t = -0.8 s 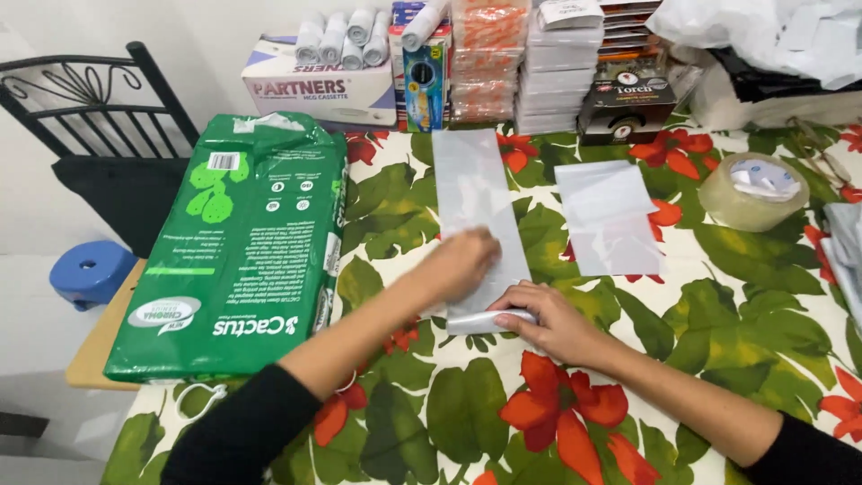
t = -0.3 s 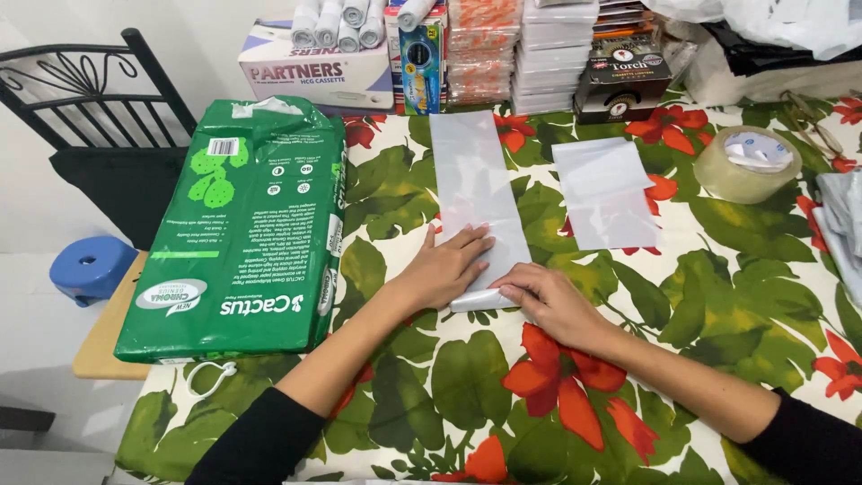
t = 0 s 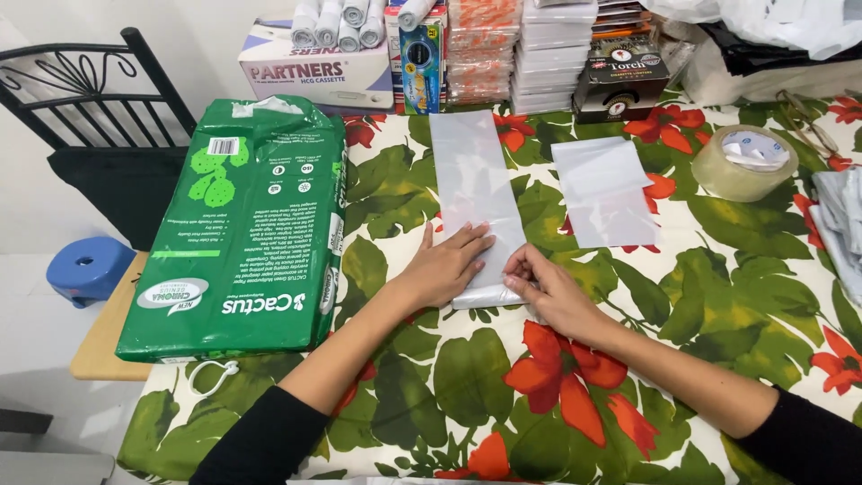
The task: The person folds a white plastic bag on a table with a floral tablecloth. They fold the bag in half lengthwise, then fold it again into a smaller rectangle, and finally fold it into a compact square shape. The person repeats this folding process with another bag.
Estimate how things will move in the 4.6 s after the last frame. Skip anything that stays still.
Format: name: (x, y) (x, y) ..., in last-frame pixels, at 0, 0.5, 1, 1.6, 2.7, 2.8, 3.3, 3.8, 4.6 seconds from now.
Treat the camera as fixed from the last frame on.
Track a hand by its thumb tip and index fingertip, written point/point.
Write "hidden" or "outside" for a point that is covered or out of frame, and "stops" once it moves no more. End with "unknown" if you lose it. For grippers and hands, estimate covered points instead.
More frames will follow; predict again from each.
left hand: (481, 263)/(494, 243) (492, 311)/(494, 289) (485, 307)/(488, 295) (467, 298)/(484, 290) (472, 310)/(493, 292) (471, 309)/(493, 292) (475, 316)/(485, 298) (471, 297)/(483, 289) (478, 307)/(487, 283)
right hand: (509, 283)/(506, 273) (506, 287)/(509, 282) (519, 303)/(518, 293) (524, 294)/(521, 289) (602, 319)/(612, 321) (580, 316)/(558, 294) (531, 317)/(529, 300) (526, 295)/(519, 284) (507, 296)/(504, 284)

